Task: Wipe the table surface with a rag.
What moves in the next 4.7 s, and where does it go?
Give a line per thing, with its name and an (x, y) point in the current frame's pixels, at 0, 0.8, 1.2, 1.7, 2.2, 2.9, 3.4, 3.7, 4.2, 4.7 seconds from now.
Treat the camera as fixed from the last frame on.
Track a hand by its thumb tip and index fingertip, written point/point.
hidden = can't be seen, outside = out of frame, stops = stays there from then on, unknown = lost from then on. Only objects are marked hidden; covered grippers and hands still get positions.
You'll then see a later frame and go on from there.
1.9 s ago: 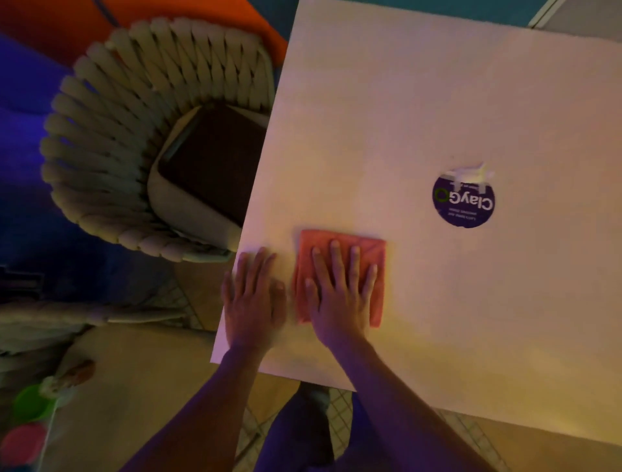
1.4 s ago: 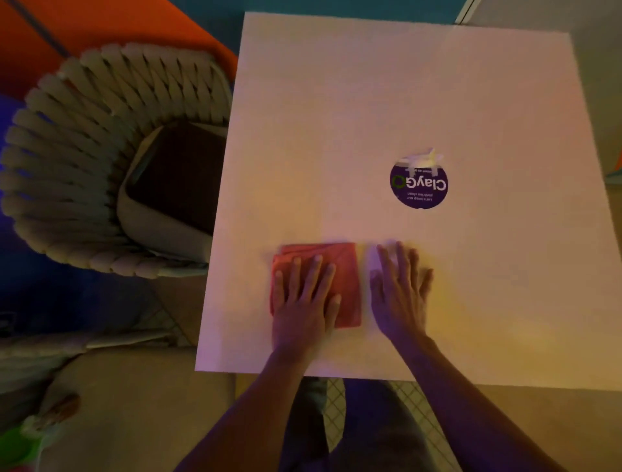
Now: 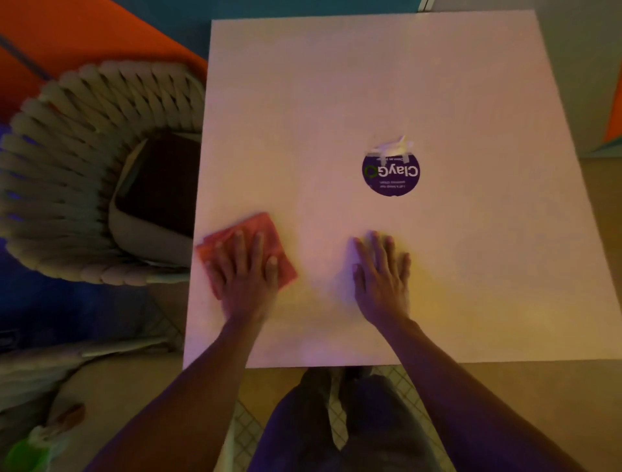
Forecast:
folded red rag: (247, 256) (246, 323) (249, 325) (249, 326) (199, 324) (123, 231) (109, 189) (120, 189) (136, 181) (161, 178)
left hand: (272, 261)/(259, 238) (272, 321)/(264, 298) (235, 324)/(232, 294) (222, 312)/(221, 284) (157, 310)/(155, 302) (71, 230)/(74, 228) (54, 167)/(52, 163) (68, 164)/(66, 161) (94, 158)/(87, 150) (129, 161)/(128, 158)
right hand: (359, 267)/(360, 241) (382, 294)/(373, 272) (308, 297)/(302, 278) (263, 291)/(263, 285) (207, 284)/(200, 278) (149, 204)/(147, 200) (127, 149)/(129, 150) (129, 144)/(131, 143) (147, 148)/(153, 148) (169, 154)/(174, 152)

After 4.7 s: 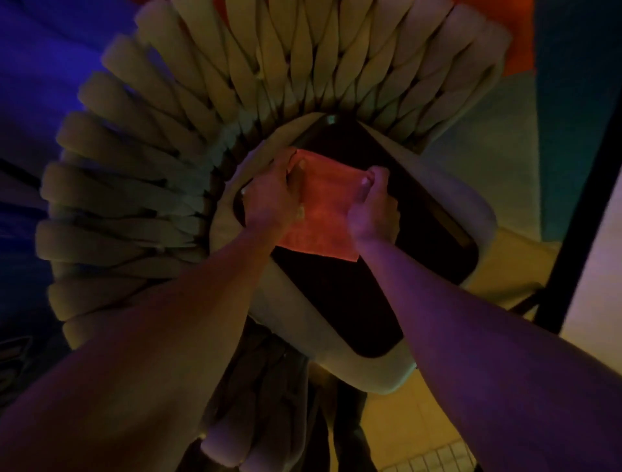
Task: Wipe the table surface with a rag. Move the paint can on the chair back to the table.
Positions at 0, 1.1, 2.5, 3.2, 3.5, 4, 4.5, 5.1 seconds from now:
left hand: (298, 162)/(292, 150) (304, 201)/(283, 168) outside outside outside outside outside unknown
right hand: (368, 179)/(369, 173) (352, 207)/(380, 176) outside outside outside outside outside unknown

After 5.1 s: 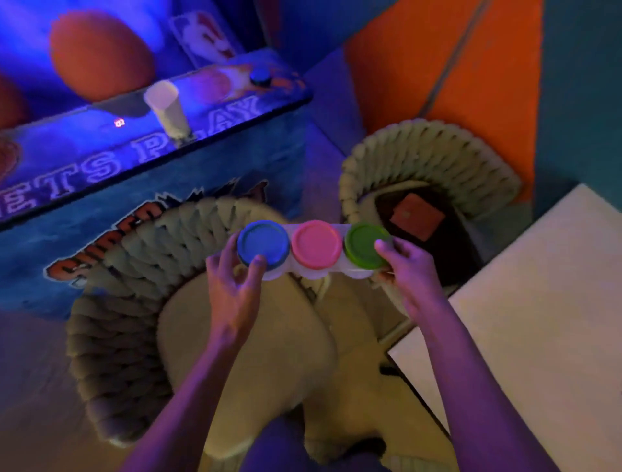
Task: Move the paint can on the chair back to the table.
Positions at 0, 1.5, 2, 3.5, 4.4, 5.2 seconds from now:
three-jar set with blue, pink and green lids: (316, 247) outside outside outside outside outside
left hand: (260, 256)/(243, 232) outside outside outside outside outside
right hand: (376, 244)/(376, 239) outside outside outside outside outside

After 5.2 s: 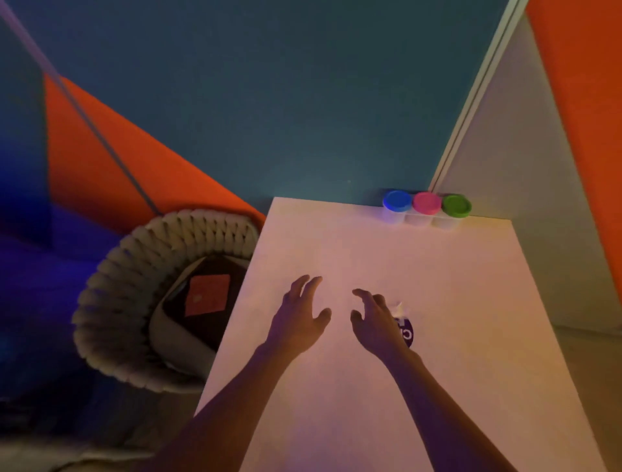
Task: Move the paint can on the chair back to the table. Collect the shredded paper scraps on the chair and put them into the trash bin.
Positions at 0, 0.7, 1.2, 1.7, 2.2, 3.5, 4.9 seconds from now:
small brown bottle with white top: hidden outside outside outside outside outside (376, 377)
left hand: (329, 305)/(318, 274) outside/(179, 450) outside outside outside outside (383, 379)/(380, 352)
right hand: (354, 311)/(354, 290) (250, 428)/(239, 412) outside outside outside outside (397, 392)/(379, 387)

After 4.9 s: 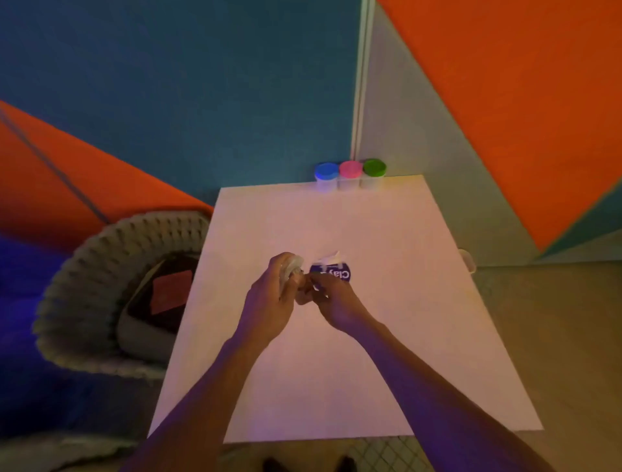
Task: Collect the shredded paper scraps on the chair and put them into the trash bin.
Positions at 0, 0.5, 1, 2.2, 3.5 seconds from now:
small brown bottle with white top: (297, 279) (357, 234) (378, 196) (397, 163) (398, 161)
left hand: (297, 272)/(294, 257) (357, 228)/(356, 215) (380, 182)/(382, 179) (401, 155)/(397, 149) (403, 153)/(398, 149)
right hand: (319, 292)/(305, 292) (359, 246)/(358, 241) (376, 209)/(379, 204) (398, 174)/(394, 169) (392, 171)/(395, 171)

